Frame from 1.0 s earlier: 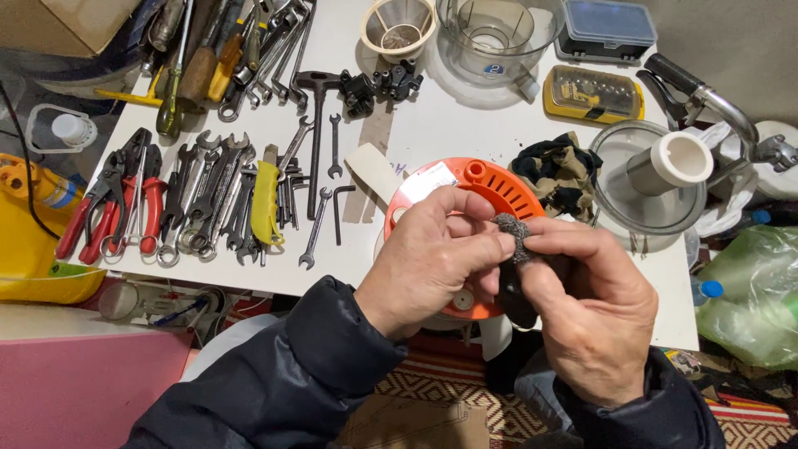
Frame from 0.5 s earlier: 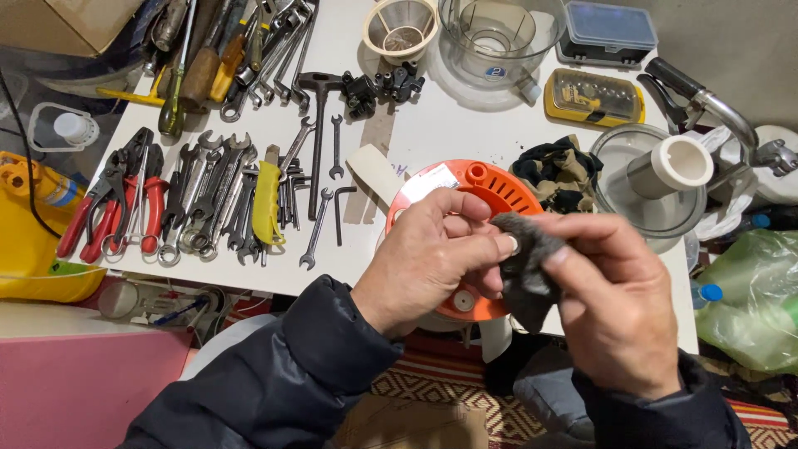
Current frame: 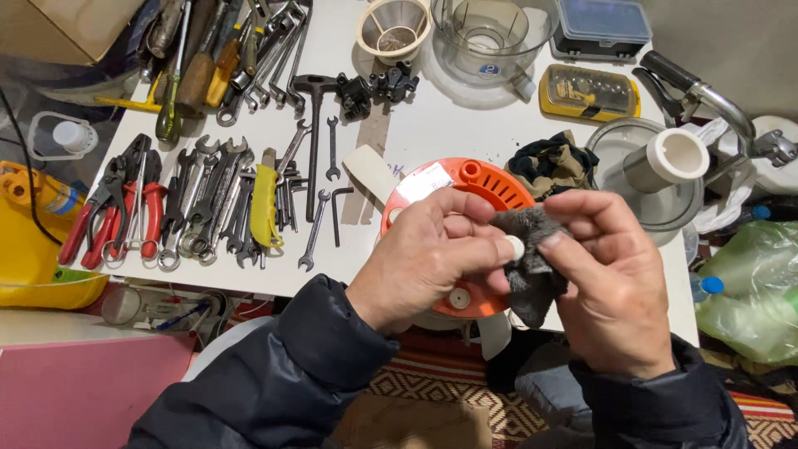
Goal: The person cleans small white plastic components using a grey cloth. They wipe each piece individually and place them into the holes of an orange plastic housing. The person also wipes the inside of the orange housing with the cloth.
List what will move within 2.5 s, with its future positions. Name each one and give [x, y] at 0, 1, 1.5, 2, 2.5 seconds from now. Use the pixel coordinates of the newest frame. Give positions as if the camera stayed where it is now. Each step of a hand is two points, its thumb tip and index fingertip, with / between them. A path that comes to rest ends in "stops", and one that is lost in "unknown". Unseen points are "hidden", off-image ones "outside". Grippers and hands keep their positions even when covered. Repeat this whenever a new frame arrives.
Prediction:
small white plastic cap: [514, 247] [497, 229] [498, 225] [497, 246] [488, 228]
left hand: [511, 248]/[490, 223] [498, 242]/[506, 222] [498, 231]/[506, 215] [499, 246]/[493, 225] [487, 230]/[499, 216]
right hand: [544, 238]/[551, 211] [552, 239]/[558, 207] [554, 243]/[551, 217] [522, 251]/[521, 231] [534, 240]/[534, 217]

